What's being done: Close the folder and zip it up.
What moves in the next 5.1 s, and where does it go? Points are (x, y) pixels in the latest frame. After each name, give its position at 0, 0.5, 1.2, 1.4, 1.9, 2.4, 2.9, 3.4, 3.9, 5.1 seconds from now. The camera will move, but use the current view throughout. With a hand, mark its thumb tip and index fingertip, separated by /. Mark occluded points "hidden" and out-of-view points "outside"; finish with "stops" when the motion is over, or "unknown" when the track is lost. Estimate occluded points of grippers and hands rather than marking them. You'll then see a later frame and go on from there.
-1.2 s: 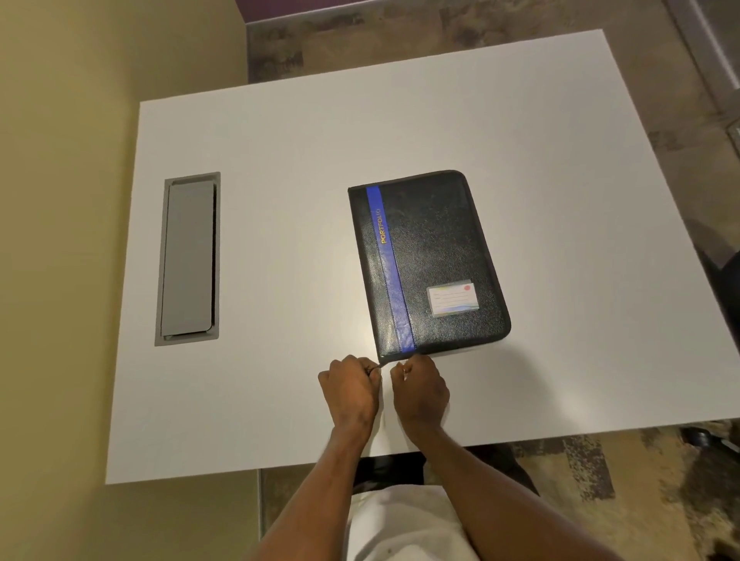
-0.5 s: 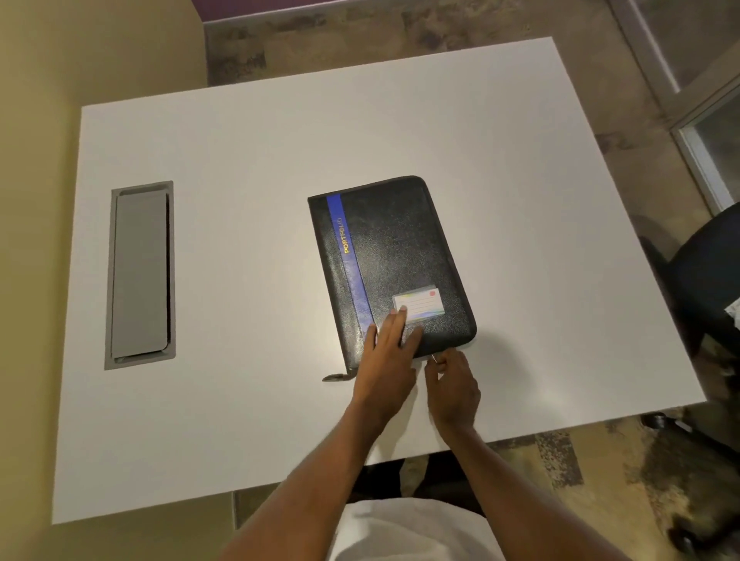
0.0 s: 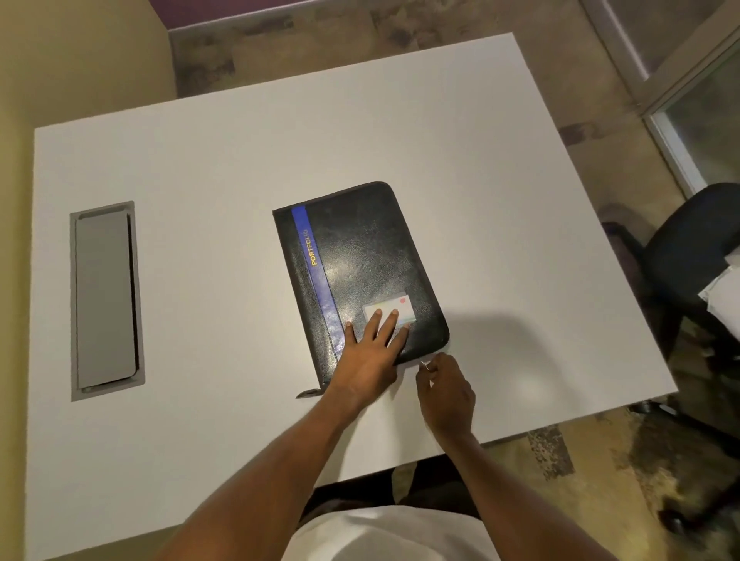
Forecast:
left hand: (388, 363)/(401, 325) (383, 375)/(394, 345) (376, 388)/(390, 354) (389, 369)/(398, 339) (338, 184)/(338, 182) (352, 187)/(351, 180) (352, 184)/(349, 176) (348, 183)/(346, 177) (354, 202)/(346, 190) (322, 302)/(310, 306)
right hand: (426, 366)/(431, 362) (456, 320)/(458, 319) (412, 221)/(418, 220) (403, 206)/(409, 203) (403, 206)/(410, 206) (399, 182)/(401, 180) (347, 172)/(347, 173) (296, 180)/(297, 183) (288, 186)/(288, 182) (403, 297)/(420, 278)

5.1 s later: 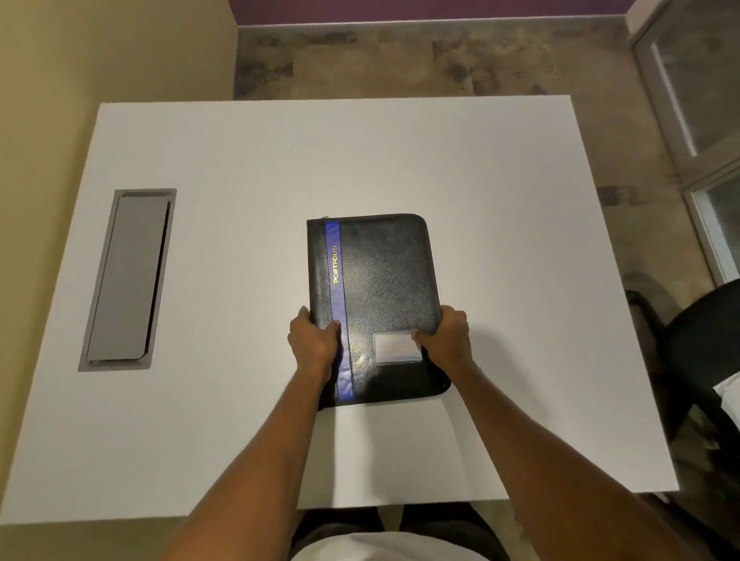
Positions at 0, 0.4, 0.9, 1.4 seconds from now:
black portfolio folder with blue stripe: (376, 308) (345, 281) (272, 214) (259, 209)
left hand: (336, 326)/(324, 326) (296, 291)/(292, 277) (220, 218)/(217, 211) (216, 215)/(211, 214)
right hand: (417, 336)/(436, 320) (383, 309)/(409, 294) (305, 231)/(331, 215) (293, 222)/(315, 210)

